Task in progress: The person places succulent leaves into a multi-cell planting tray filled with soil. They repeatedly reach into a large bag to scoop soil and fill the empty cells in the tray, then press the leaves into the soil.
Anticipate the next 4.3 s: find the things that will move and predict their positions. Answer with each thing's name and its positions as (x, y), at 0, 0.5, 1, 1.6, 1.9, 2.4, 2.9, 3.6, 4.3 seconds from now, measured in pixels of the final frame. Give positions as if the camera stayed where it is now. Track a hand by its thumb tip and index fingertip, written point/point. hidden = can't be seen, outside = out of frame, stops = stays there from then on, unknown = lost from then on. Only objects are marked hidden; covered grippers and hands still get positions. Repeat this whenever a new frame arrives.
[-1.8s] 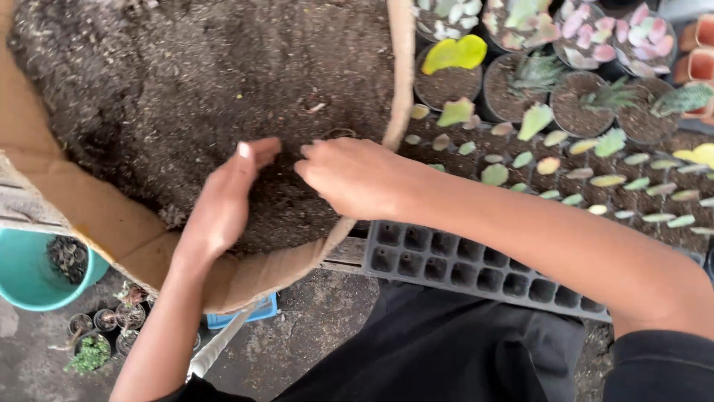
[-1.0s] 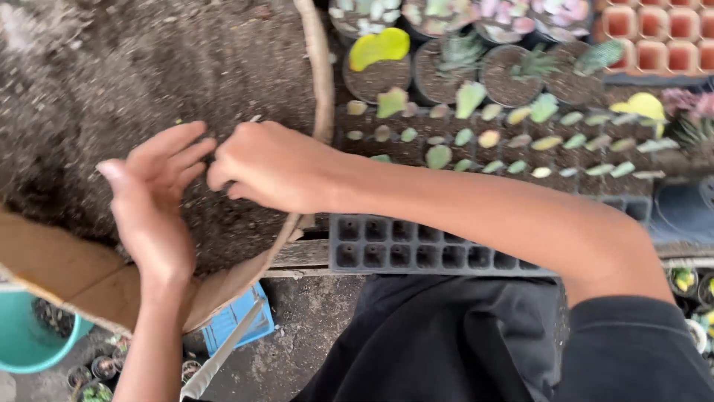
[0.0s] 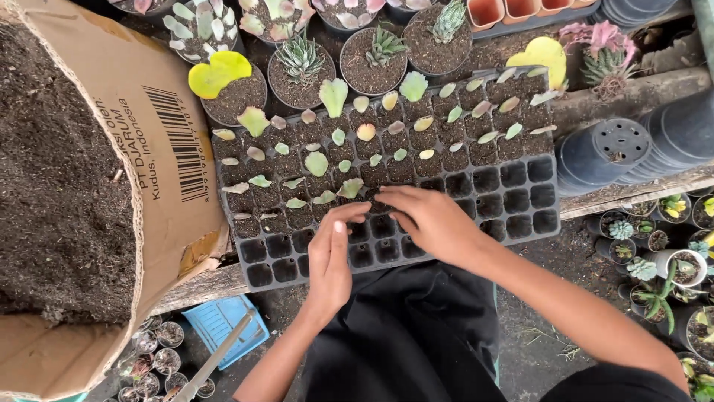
left hand: (329, 223)/(369, 207) (356, 235)/(382, 224) (382, 227)/(389, 212) (511, 223)/(509, 183) (504, 184)/(486, 133) (610, 118)/(664, 81) outside outside outside
right hand: (395, 213)/(375, 197) (387, 244)/(374, 202) (405, 233)/(395, 204) (480, 217)/(483, 185) (597, 247)/(535, 186) (595, 231)/(592, 236) outside outside outside

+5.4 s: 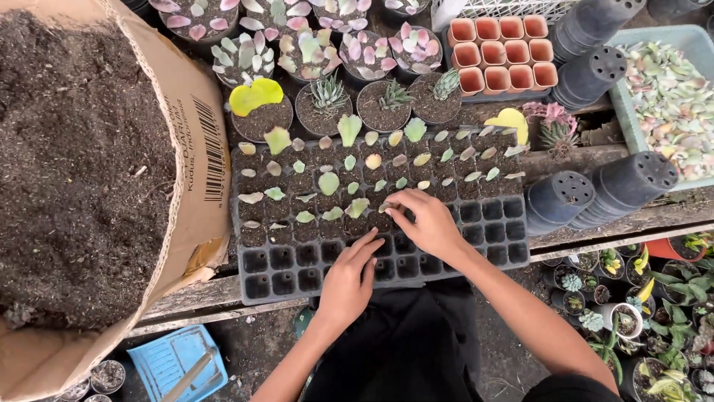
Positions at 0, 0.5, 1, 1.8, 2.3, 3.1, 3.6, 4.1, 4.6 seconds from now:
left hand: (370, 259)/(383, 240) (369, 254)/(381, 238) (372, 253)/(385, 240) (379, 253)/(393, 243) (417, 249)/(435, 238) (262, 143)/(289, 159) (23, 180)/(47, 174) outside/(28, 189) (9, 186)/(46, 192)
right hand: (393, 209)/(386, 206) (386, 211)/(384, 210) (384, 212)/(384, 211) (399, 234)/(396, 223) (442, 260)/(443, 233) (378, 222)/(356, 202) (116, 220)/(111, 208) (93, 230)/(71, 202) (115, 234)/(109, 224)

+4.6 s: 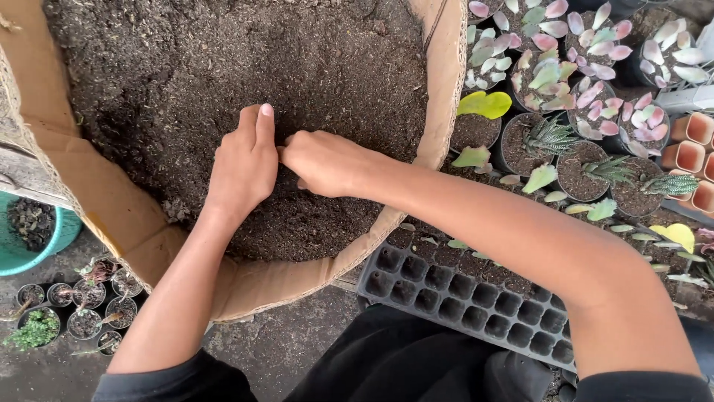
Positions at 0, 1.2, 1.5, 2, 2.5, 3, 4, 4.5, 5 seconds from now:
clump of dark soil: hidden hidden (313, 161) (336, 213) (610, 324) (547, 293) hidden hidden hidden
left hand: (263, 106)/(265, 114) (273, 108)/(282, 122) (281, 123)/(307, 118) (311, 231)/(327, 160) (567, 326)/(583, 308) (556, 313)/(559, 306) (555, 332)/(547, 297) (562, 336)/(560, 307) (560, 331)/(552, 297)
right hand: (301, 182)/(296, 168) (314, 165)/(303, 164) (307, 185)/(290, 164) (325, 237)/(309, 221) (602, 334)/(579, 311) (557, 302)/(548, 284) (558, 332)/(565, 299) stops

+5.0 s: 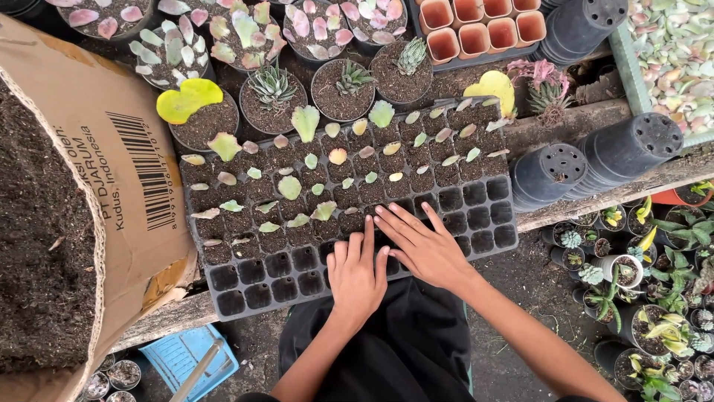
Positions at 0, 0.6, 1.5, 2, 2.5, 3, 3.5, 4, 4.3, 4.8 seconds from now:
left hand: (387, 248)/(371, 220) (390, 251)/(371, 218) (392, 253)/(374, 217) (379, 257)/(387, 234) (276, 239)/(305, 218) (507, 154)/(550, 154) (646, 47)/(662, 49) (640, 6)/outside outside outside
right hand: (387, 250)/(373, 219) (387, 248)/(373, 217) (385, 249)/(373, 215) (419, 235)/(414, 219) (407, 201)/(405, 176) (575, 187)/(591, 144) (713, 66)/outside outside outside outside

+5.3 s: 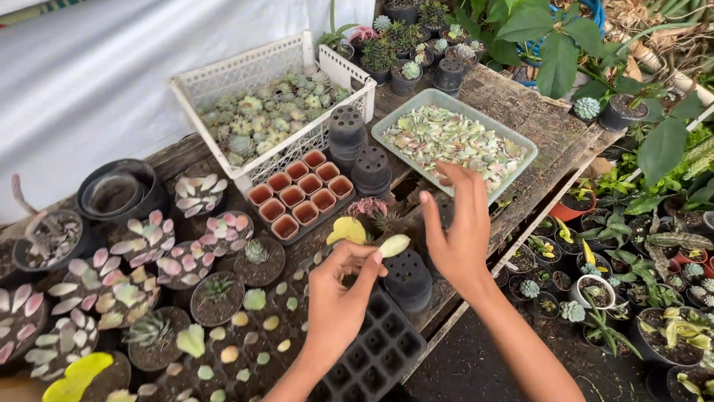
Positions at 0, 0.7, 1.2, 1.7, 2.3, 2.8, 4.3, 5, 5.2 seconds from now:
pale green oblong succulent leaf: (393, 246) (289, 366) (275, 379) (277, 381) stops
left hand: (378, 259)/(384, 258) outside/(301, 397) outside outside outside outside outside outside outside
right hand: (426, 193)/(437, 165) (291, 368)/(281, 368) (270, 380)/(271, 378) (271, 384)/(278, 383) (274, 384)/(280, 383) (280, 387)/(276, 376) outside outside outside

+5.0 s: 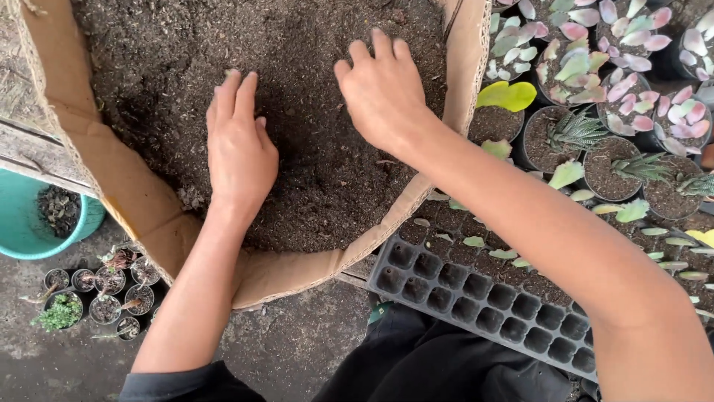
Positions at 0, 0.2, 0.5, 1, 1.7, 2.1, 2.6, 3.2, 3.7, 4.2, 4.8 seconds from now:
clump of dark soil: hidden hidden (329, 170) (328, 158) (327, 137) (347, 190) (633, 359) (608, 313) (612, 312) (627, 315) hidden
left hand: (252, 121)/(250, 76) (289, 114)/(293, 82) (312, 121)/(322, 105) (305, 115)/(314, 94) (270, 108)/(300, 71) (273, 137)/(319, 83) (659, 363)/(643, 299) (613, 332)/(619, 317) (609, 331)/(612, 316) (607, 335)/(612, 319) (622, 348)/(628, 325)
right hand: (364, 92)/(350, 69) (318, 181)/(313, 143) (341, 182)/(332, 154) (344, 166)/(346, 156) (315, 163)/(304, 144) (344, 219)/(331, 202) (625, 379)/(600, 353) (608, 320)/(595, 300) (613, 325)/(610, 301) (641, 347)/(636, 323) (602, 352)/(617, 314)

